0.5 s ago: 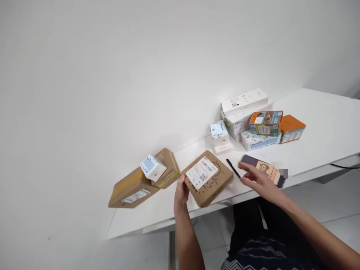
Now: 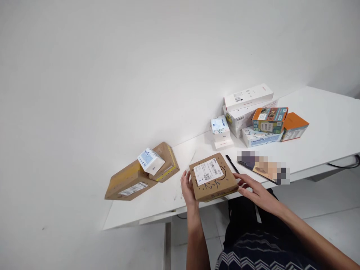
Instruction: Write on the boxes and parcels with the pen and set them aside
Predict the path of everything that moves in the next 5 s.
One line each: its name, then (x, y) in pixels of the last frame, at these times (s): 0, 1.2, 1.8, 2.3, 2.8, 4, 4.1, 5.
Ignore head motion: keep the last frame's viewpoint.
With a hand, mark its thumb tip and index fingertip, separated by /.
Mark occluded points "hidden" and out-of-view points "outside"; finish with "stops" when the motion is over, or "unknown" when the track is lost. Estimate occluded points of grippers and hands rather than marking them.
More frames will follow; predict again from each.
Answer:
black pen: (233, 165) (231, 164) (270, 168) (234, 182) (254, 179) (269, 179) (267, 179) (233, 147)
left hand: (185, 176)/(186, 172) (205, 190)/(207, 184) (219, 183)/(213, 172) (203, 198)/(195, 185) (233, 188)/(230, 175) (228, 207)/(228, 222) (238, 216)/(233, 232) (227, 175)/(222, 163)
right hand: (238, 187)/(231, 173) (237, 171)/(235, 169) (252, 161)/(249, 161) (228, 171)/(222, 171) (242, 171)/(236, 170) (277, 176)/(243, 163) (268, 171)/(241, 164) (215, 151)/(217, 150)

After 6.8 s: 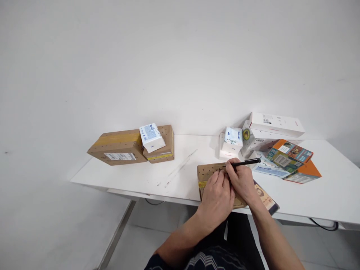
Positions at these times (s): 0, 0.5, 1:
black pen: (241, 164) (256, 170) (239, 186)
right hand: (227, 163)/(226, 168) (244, 176)/(243, 180) (238, 191)/(236, 189)

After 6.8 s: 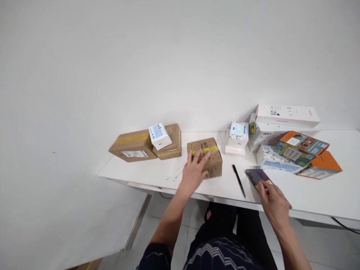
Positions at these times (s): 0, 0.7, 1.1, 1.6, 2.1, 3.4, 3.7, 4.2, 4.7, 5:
small printed cardboard box with yellow tape: (205, 157) (215, 131) stops
small white and blue box: (160, 136) (160, 136) (158, 137) (210, 184) (222, 187) (220, 177) (221, 176) (220, 175) (221, 177) (222, 180)
left hand: (205, 171)/(209, 153) (201, 131)/(195, 117) (165, 140)/(156, 136) (210, 179)/(205, 170) (210, 181)/(212, 171) (211, 186)/(209, 177) (205, 181)/(203, 171) (214, 183)/(216, 173) (210, 182)/(212, 177) (212, 186)/(213, 182)
right hand: (258, 185)/(258, 182) (249, 191)/(248, 189) (249, 192)/(248, 189) (232, 197)/(228, 190) (233, 195)/(233, 186) (231, 188)/(230, 179) (236, 188)/(236, 176) (221, 186)/(223, 173) (224, 189)/(225, 177) (227, 191)/(230, 182)

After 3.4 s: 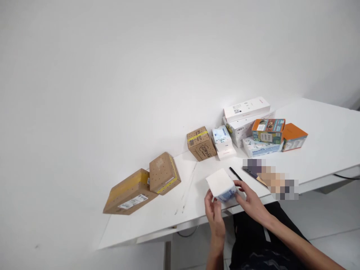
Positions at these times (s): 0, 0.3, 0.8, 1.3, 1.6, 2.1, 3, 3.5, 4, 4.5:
black pen: (236, 175) (236, 175) (236, 175) (236, 175) (236, 175) (236, 175) (236, 175) (237, 175) (243, 164) (251, 166)
left hand: (217, 200)/(212, 191) (208, 198)/(204, 187) (218, 195)/(216, 184) (214, 196)/(214, 190) (217, 200)/(216, 196) (228, 208)/(231, 202) (228, 200)/(228, 185) (228, 198)/(227, 182) (228, 191)/(228, 188) (228, 196)/(228, 189)
right hand: (235, 192)/(232, 184) (239, 191)/(234, 179) (225, 195)/(222, 181) (229, 197)/(225, 184) (232, 198)/(231, 188) (238, 196)/(240, 193) (235, 198)/(229, 186) (240, 184)/(242, 183) (244, 174)/(245, 175) (231, 169)/(230, 172)

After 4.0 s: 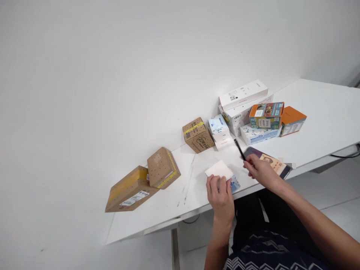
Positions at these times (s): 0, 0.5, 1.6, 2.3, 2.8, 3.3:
black pen: (241, 152) (249, 155) (232, 163) (231, 163) (254, 157) (238, 169)
right hand: (243, 162)/(244, 163) (229, 159)/(229, 162) (219, 166)/(219, 171) (218, 166)/(218, 170) (234, 154)/(231, 155) (238, 165)/(228, 160)

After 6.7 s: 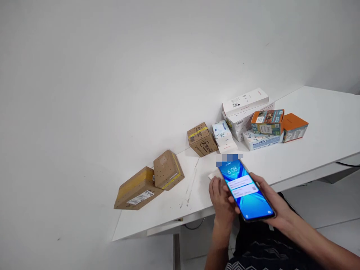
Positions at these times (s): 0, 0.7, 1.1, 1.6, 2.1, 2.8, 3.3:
smartphone in a portrait-print case: (246, 189) (260, 164) (261, 168) stops
small white and blue box: (216, 175) (225, 182) (210, 167) (192, 130) stops
medium dotted cardboard parcel with yellow tape: (168, 170) (168, 170) (168, 170) (168, 170) (168, 168) (193, 184) (211, 183)
left hand: (229, 190)/(226, 181) (232, 196)/(214, 176) (208, 173)/(206, 167) (191, 150)/(188, 149) (176, 172)/(163, 173) (169, 196)/(178, 189) (187, 196)/(187, 190)
right hand: (245, 176)/(228, 181) (250, 167)/(251, 160) (249, 176)/(246, 175) (249, 179)/(247, 178) (249, 179)/(247, 179) (248, 178)/(246, 177) (239, 180)/(236, 170)

